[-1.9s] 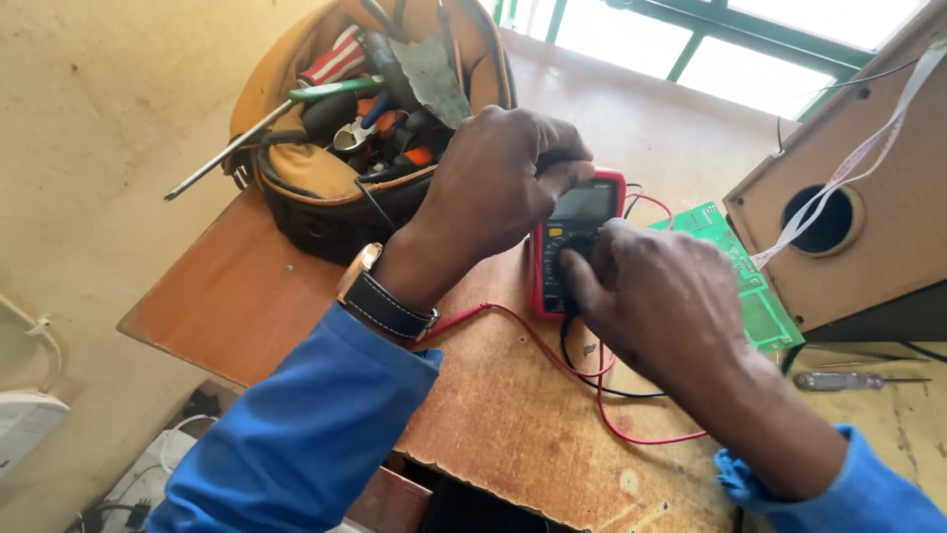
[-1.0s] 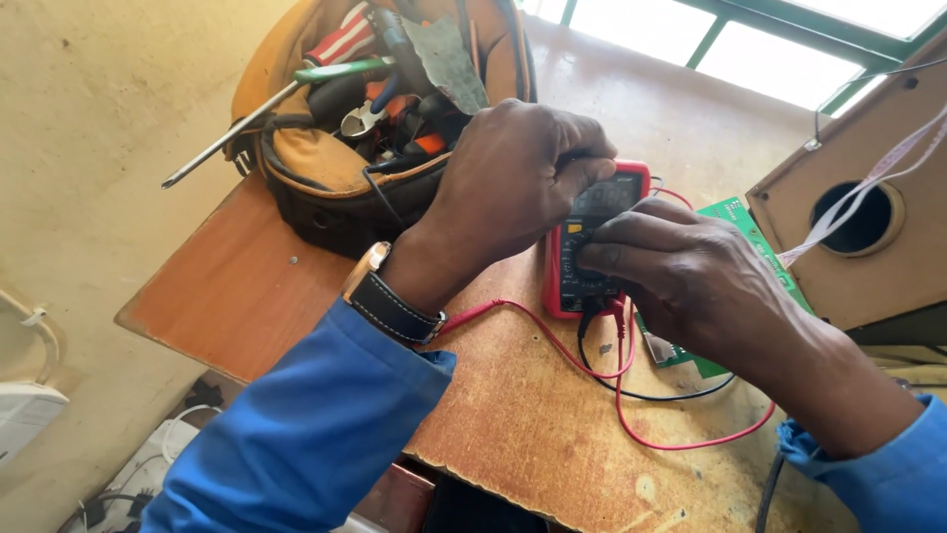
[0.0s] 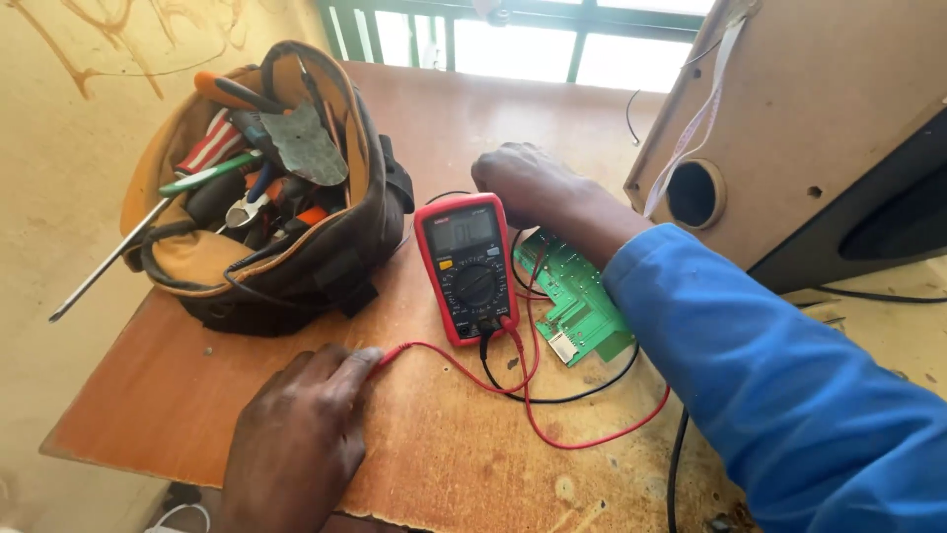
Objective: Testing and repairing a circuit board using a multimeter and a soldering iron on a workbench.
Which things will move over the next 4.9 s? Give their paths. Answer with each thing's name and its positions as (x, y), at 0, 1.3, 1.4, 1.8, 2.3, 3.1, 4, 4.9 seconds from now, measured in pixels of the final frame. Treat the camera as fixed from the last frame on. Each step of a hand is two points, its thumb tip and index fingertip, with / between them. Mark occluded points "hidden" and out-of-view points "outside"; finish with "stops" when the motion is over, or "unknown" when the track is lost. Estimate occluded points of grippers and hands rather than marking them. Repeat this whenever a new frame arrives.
green circuit board: (577, 296) (577, 296) (577, 296) (577, 296) (577, 296) (577, 296) (617, 302) (583, 239)
red test probe: (382, 358) (456, 394) (508, 403) outside (466, 331) (575, 347) (565, 436) (571, 324)
black test probe: hidden hidden (698, 463) (784, 458) outside (750, 261) (785, 284) (763, 343)
left hand: (361, 401)/(380, 352) (548, 377)/(509, 221) (563, 361)/(558, 300) (765, 471)/(663, 368) (527, 273)/(498, 205) (595, 328)/(579, 285) (527, 436)/(533, 439) (666, 337)/(658, 277)
right hand: (516, 199)/(502, 201) (683, 391)/(688, 412) (710, 508)/(704, 498) (588, 447)/(513, 294) (693, 383)/(555, 307) (690, 250)/(679, 254) (725, 271)/(716, 291) (685, 315)/(678, 276)

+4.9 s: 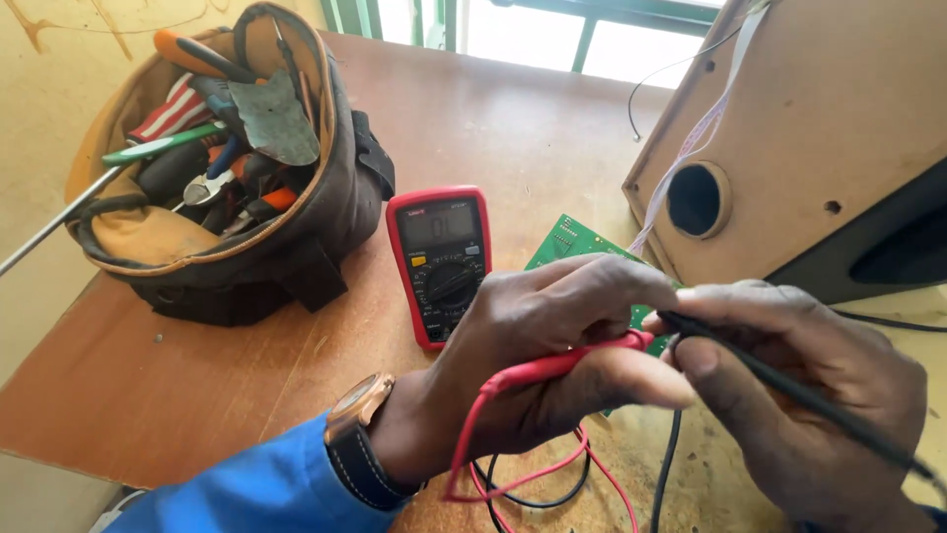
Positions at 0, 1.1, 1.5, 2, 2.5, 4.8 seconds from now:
green circuit board: (584, 249) (599, 269) (643, 314) (623, 314) (639, 329) (650, 330)
red test probe: (562, 363) (613, 385) (853, 389) (730, 373) (743, 382) (793, 419)
black test probe: (784, 385) (734, 394) (842, 322) (734, 346) (744, 345) hidden
left hand: (678, 385)/(672, 306) (688, 405)/(659, 337) (615, 306)/(637, 248) (561, 312)/(577, 199) (598, 269)/(613, 224) (647, 408)/(631, 324)
right hand: (695, 344)/(689, 298) (646, 390)/(668, 322) (755, 315)/(787, 306) (659, 334)/(676, 319) (682, 322)/(687, 317) (728, 338)/(746, 313)

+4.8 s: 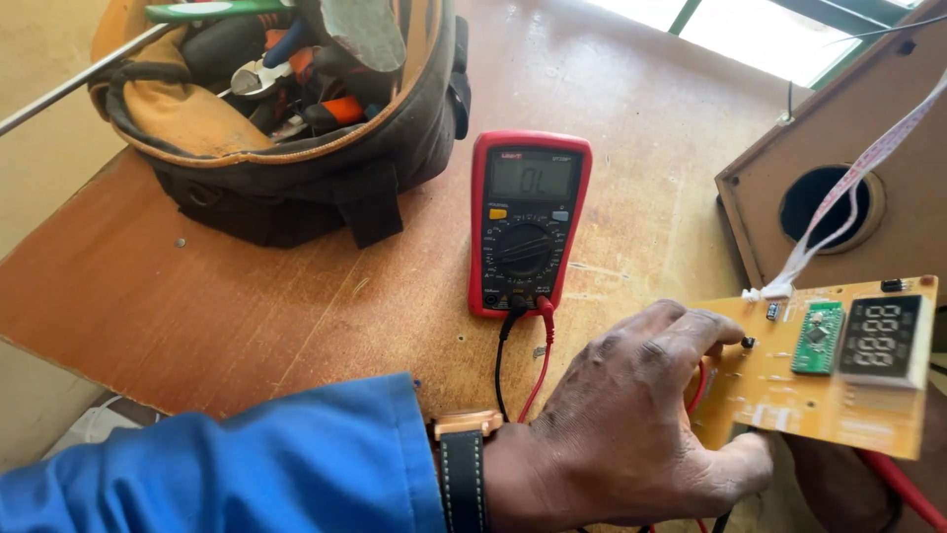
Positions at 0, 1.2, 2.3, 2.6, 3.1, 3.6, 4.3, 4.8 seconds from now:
green circuit board: (806, 363) (738, 324) (741, 326) (743, 329) (722, 317) (723, 308) (734, 318) (740, 318)
red test probe: (895, 481) (797, 460) (763, 456) (759, 461) (732, 440) (755, 418) (733, 422) (722, 431)
black test probe: hidden (836, 435) (802, 454) (795, 453) (781, 434) (803, 432) (752, 431) (730, 434)
left hand: (769, 449)/(747, 344) (743, 346)/(748, 349) (760, 354)/(759, 332) (770, 357)/(763, 330) (747, 342)/(737, 323) (737, 322)/(728, 303) (737, 336)/(733, 319) (742, 340)/(741, 321)
right hand: (831, 375)/(860, 353) (739, 416)/(787, 416) (716, 436)/(736, 424) (683, 462)/(745, 415) outside/(712, 402) (731, 430)/(756, 414) (689, 478)/(716, 428) (694, 532)/(695, 439)

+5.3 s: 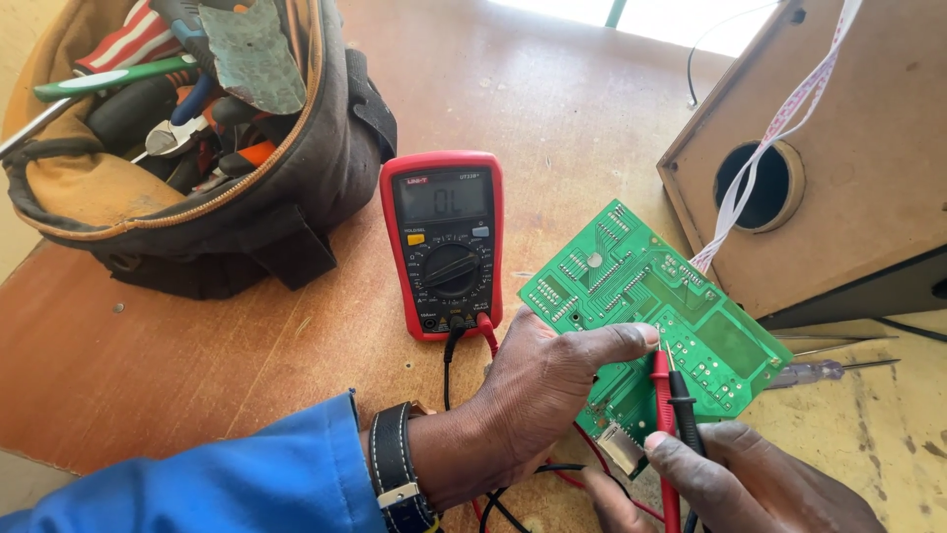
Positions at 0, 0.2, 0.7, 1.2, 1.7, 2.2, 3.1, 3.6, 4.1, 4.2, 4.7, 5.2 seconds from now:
green circuit board: (647, 311) (648, 312) (648, 313) (645, 308) (656, 309) (650, 311) (658, 310) (660, 309) (659, 315) stops
red test probe: (666, 422) (665, 424) (656, 431) stops
black test probe: (688, 426) (687, 427) (678, 420) (744, 386) (758, 413) (748, 417) (751, 418) (761, 421) (752, 432) (755, 433) (743, 428) (742, 427)
left hand: (655, 331)/(660, 310) (659, 334)/(659, 310) (663, 333)/(658, 312) (662, 324)/(648, 314) (671, 326)/(666, 300) (663, 328)/(661, 297) (675, 331)/(668, 305) (676, 327)/(668, 300) (674, 332)/(668, 303) stops
right hand: outside/(655, 445) outside/(648, 436) (645, 518)/(645, 432) (769, 470)/(725, 418) (761, 415)/(726, 361) (747, 422)/(718, 368) (753, 419)/(720, 367) (763, 429)/(733, 373) (751, 431)/(721, 383) (751, 432)/(723, 385) (745, 442)/(713, 388) (740, 441)/(713, 387)

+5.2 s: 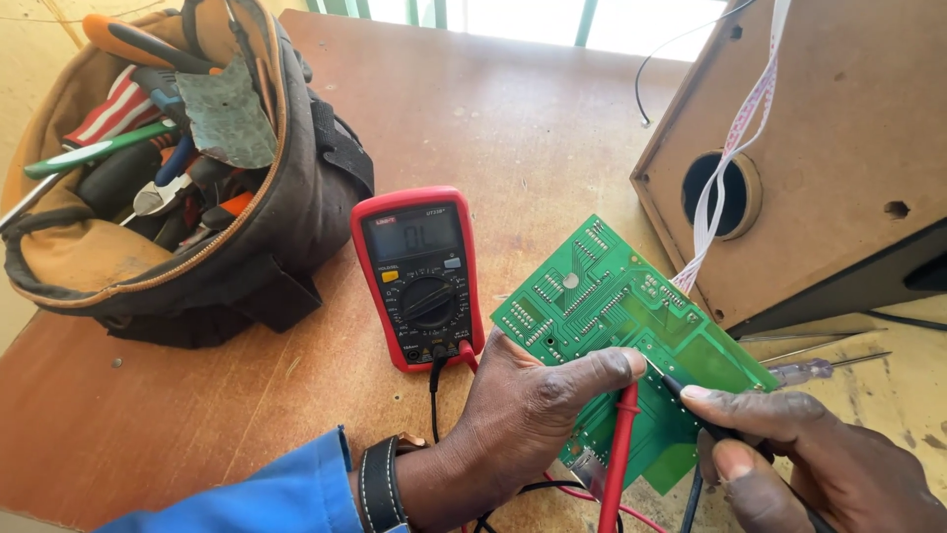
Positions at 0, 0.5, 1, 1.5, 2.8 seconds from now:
red test probe: (621, 449) (619, 450) (613, 466) (628, 435) (686, 415)
black test probe: (725, 434) (727, 442) (744, 429) (715, 448) (772, 443)
left hand: (642, 351)/(641, 320) (641, 353)/(638, 331) (649, 362)/(631, 382) (643, 350)/(638, 356) (654, 362)/(669, 337)
right hand: (724, 448)/(695, 394) (706, 441)/(691, 393) (746, 449)/(731, 393) (599, 452)/(671, 416) (680, 428)/(741, 402)

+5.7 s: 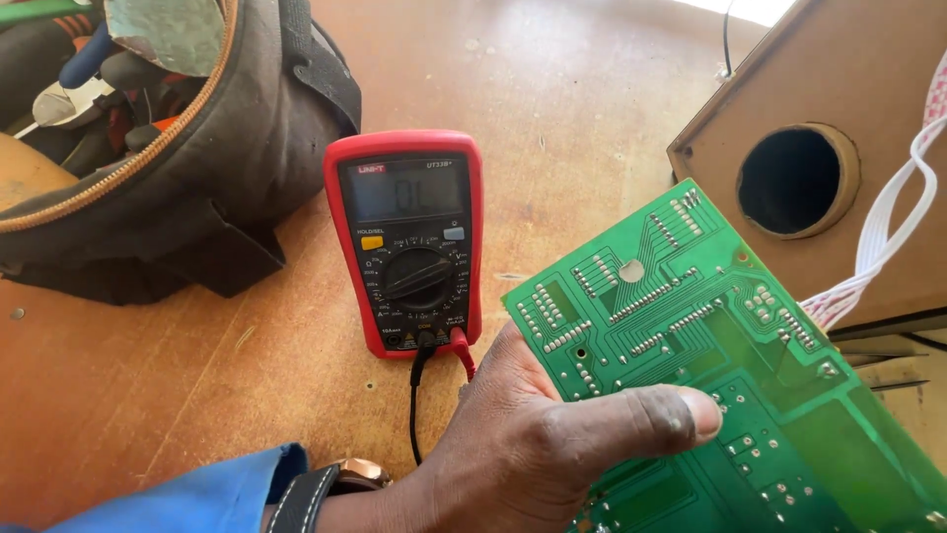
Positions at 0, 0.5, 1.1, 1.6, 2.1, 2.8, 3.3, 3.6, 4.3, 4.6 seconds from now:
green circuit board: (710, 370) (673, 355) (662, 353) (673, 357) (676, 358) (685, 363) (677, 366) (686, 365) stops
red test probe: hidden (725, 454) (707, 459) (709, 490) (710, 490) (726, 504) (722, 505) (729, 505) (727, 501) (725, 498)
black test probe: hidden (834, 460) (796, 474) (771, 492) (745, 483) (751, 497) (747, 504) (748, 502) (742, 501) (756, 507)
left hand: (714, 410)/(736, 327) (711, 404)/(697, 379) (716, 390)/(705, 335) (716, 391)/(700, 330) (717, 387)/(700, 333) (733, 398)/(707, 324) (723, 396)/(692, 329) (734, 399)/(700, 325) stops

